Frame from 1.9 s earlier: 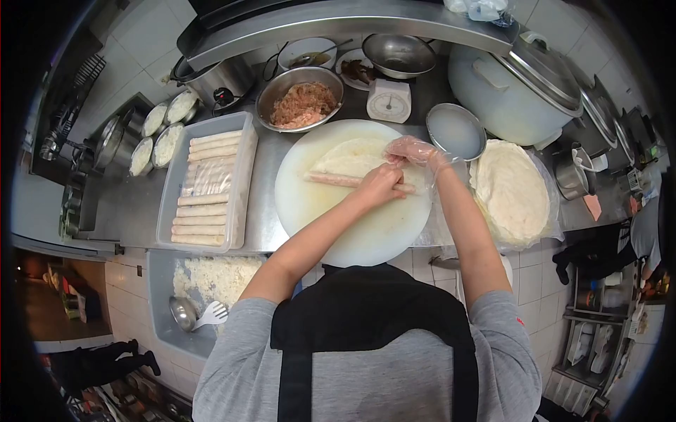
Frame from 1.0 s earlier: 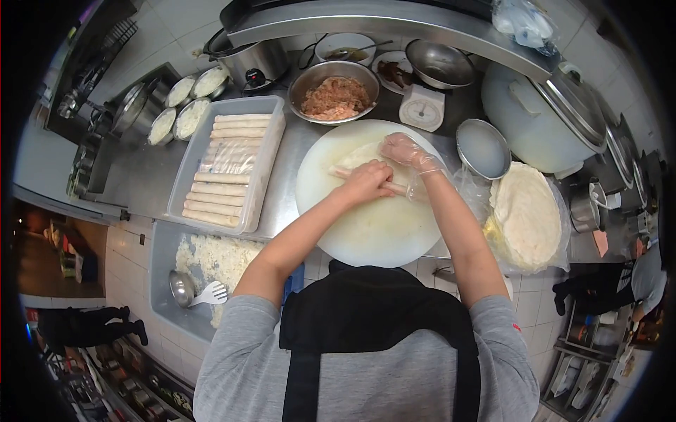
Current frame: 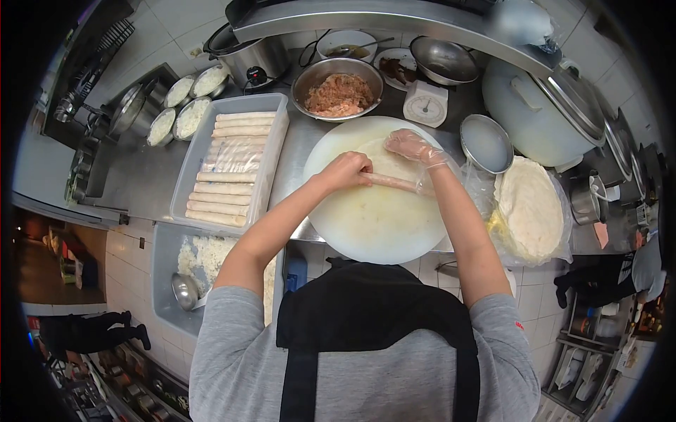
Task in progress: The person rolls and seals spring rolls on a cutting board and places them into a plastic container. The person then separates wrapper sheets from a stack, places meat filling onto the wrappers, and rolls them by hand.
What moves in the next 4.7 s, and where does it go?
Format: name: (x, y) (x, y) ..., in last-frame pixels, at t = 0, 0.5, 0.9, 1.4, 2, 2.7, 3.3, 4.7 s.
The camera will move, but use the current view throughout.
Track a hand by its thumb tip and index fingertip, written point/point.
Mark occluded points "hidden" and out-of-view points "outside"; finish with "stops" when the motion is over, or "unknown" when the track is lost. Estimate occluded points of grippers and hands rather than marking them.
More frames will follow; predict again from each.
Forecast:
spring roll: (380, 179) (388, 181) (390, 182) (391, 183) (391, 183) (392, 183) (391, 183) (391, 161)
left hand: (367, 186)/(366, 174) (386, 190)/(384, 178) (400, 194)/(397, 180) (422, 201)/(418, 185) (439, 206)/(435, 191) (372, 189)/(371, 175) (362, 174)/(360, 172) (392, 170)/(403, 160)
right hand: (385, 144)/(393, 147) (398, 146)/(400, 150) (404, 148)/(406, 149) (405, 145)/(403, 150) (407, 147)/(405, 150) (420, 197)/(424, 186) (425, 192)/(428, 186) (420, 167)/(419, 160)

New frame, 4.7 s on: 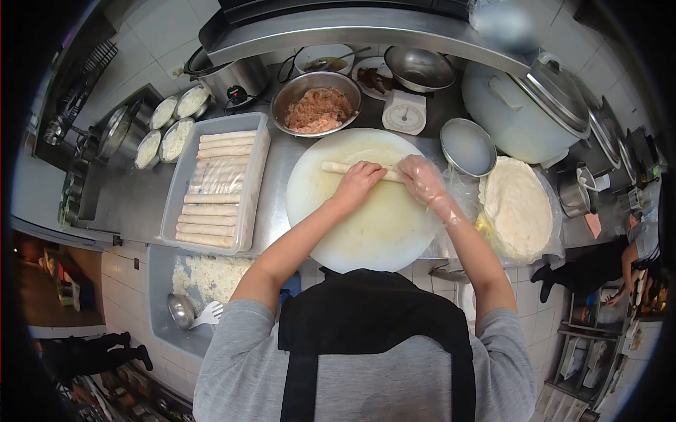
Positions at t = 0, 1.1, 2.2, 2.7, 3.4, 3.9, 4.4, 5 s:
spring roll: (372, 173) (381, 209) hidden (382, 210) (366, 208) stops
left hand: (373, 182)/(383, 171) (385, 240)/(387, 206) unknown
right hand: (401, 177)/(400, 170) (464, 148)/(469, 143) (398, 197)/(405, 185) (471, 157)/(479, 152) (365, 194)/(371, 180) (380, 196)/(390, 184) (432, 155)/(446, 155) (369, 185)/(384, 176)

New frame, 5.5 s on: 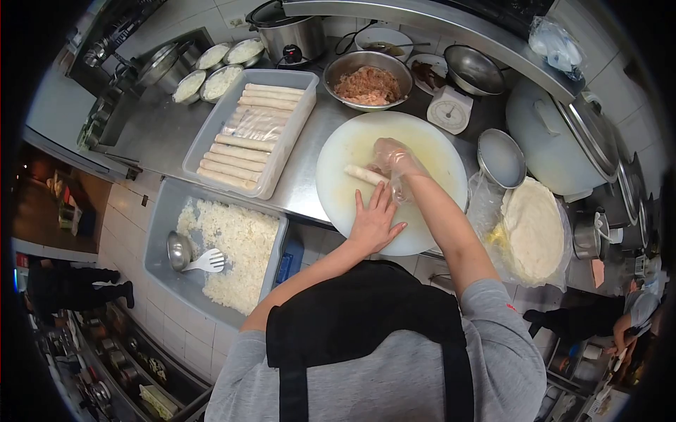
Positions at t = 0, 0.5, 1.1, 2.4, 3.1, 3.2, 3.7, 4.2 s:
spring roll: (389, 185) (391, 186) (409, 186) (413, 158) (405, 176) (396, 190) (397, 176) (401, 159)
left hand: (401, 225)/(396, 192) (403, 224)/(398, 189) (413, 223)/(419, 190) (416, 188)/(420, 156) (390, 180)/(401, 169) (381, 198)/(393, 183) (413, 199)/(414, 166) (445, 176)/(441, 160)
right hand: (373, 169)/(381, 154) (410, 185)/(421, 171) (460, 186)/(468, 184) (428, 190)/(442, 162) (418, 186)/(416, 177) (411, 202)/(409, 190) (480, 207)/(489, 191) (479, 216)/(489, 201)

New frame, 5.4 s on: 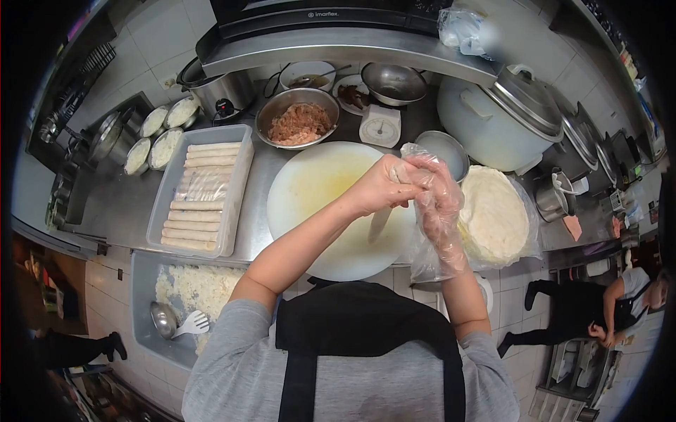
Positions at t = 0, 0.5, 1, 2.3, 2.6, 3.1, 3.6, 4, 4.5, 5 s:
spring roll: (389, 200) (393, 187) (385, 176) (387, 198) (389, 202) (382, 200) (378, 206) (375, 200) (371, 185) (353, 182)
left hand: (422, 194)/(421, 196) (424, 157)/(417, 127) (414, 178)/(408, 182) (425, 188)/(429, 166) (427, 184)/(421, 169) (416, 209)/(414, 205) (413, 209)/(417, 203) (414, 183)/(418, 179) (281, 177)/(338, 175) (380, 176)/(375, 173)
right hand: (411, 192)/(406, 175) (385, 193)/(378, 189) (417, 197)/(417, 174) (413, 195)/(404, 180) (380, 219)/(375, 210) (409, 217)/(399, 189) (400, 216)/(395, 194) (407, 189)/(400, 159) (420, 170)/(407, 165) (384, 151)/(376, 130)

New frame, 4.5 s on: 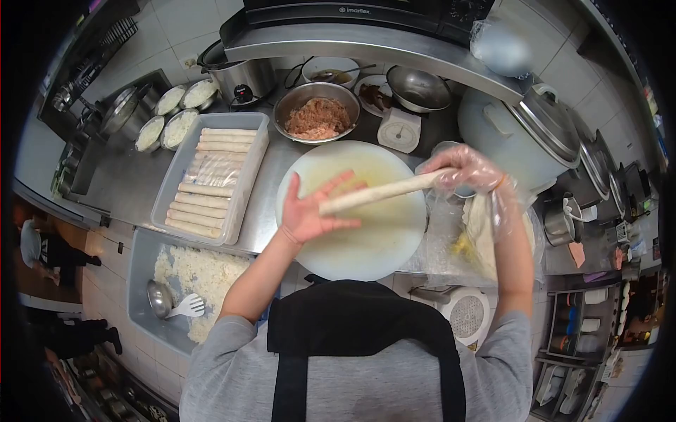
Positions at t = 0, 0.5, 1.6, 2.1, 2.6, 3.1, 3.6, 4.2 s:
spring roll: (387, 191) (369, 187) (376, 208) (383, 207) (384, 205) (380, 191) (375, 198) (373, 207)
left hand: (296, 172)/(354, 177) (397, 184)/(392, 181) (403, 190)/(402, 193) (418, 202)/(414, 203) (411, 179)/(409, 163) (408, 196)/(411, 189) (405, 199)/(402, 199) (409, 206)/(412, 201)
right hand: (437, 182)/(424, 175) (406, 160)/(400, 138) (379, 189)/(383, 170) (390, 206)/(390, 185) (383, 212)/(367, 222) (395, 217)/(392, 192) (405, 204)/(399, 186) (384, 225)/(389, 190)

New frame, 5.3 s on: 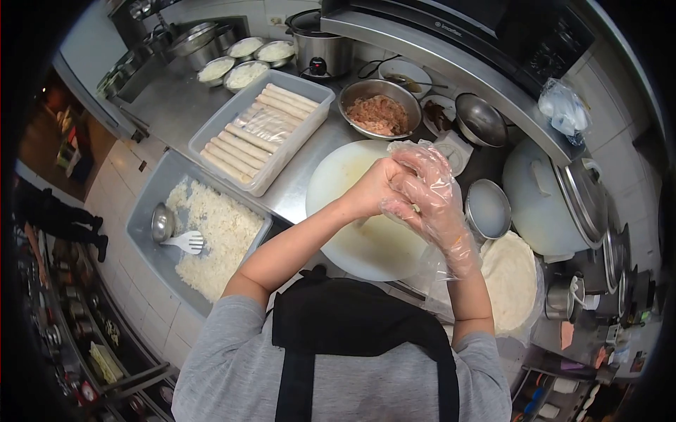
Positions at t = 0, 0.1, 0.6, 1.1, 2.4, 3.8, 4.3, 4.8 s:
spring roll: (380, 203) (378, 203) (334, 211) (252, 117) (251, 131) hidden hidden hidden
round wrapper sheet: (508, 281) (508, 281) (508, 281) (508, 281) (508, 281) (508, 281) (508, 281) (522, 285)
left hand: (419, 203)/(423, 197) (412, 190)/(413, 183) (308, 153)/(321, 149) (192, 182)/(199, 169) (242, 133)/(246, 133) (273, 138)/(273, 137) (317, 109)/(314, 90) (487, 276)/(495, 275)
right hand: (388, 206)/(399, 178) (396, 196)/(401, 163) (343, 217)/(320, 215) (257, 126)/(260, 122) (259, 142)/(261, 147) (441, 201)/(443, 191) (491, 318)/(502, 307) (499, 310)/(500, 308)

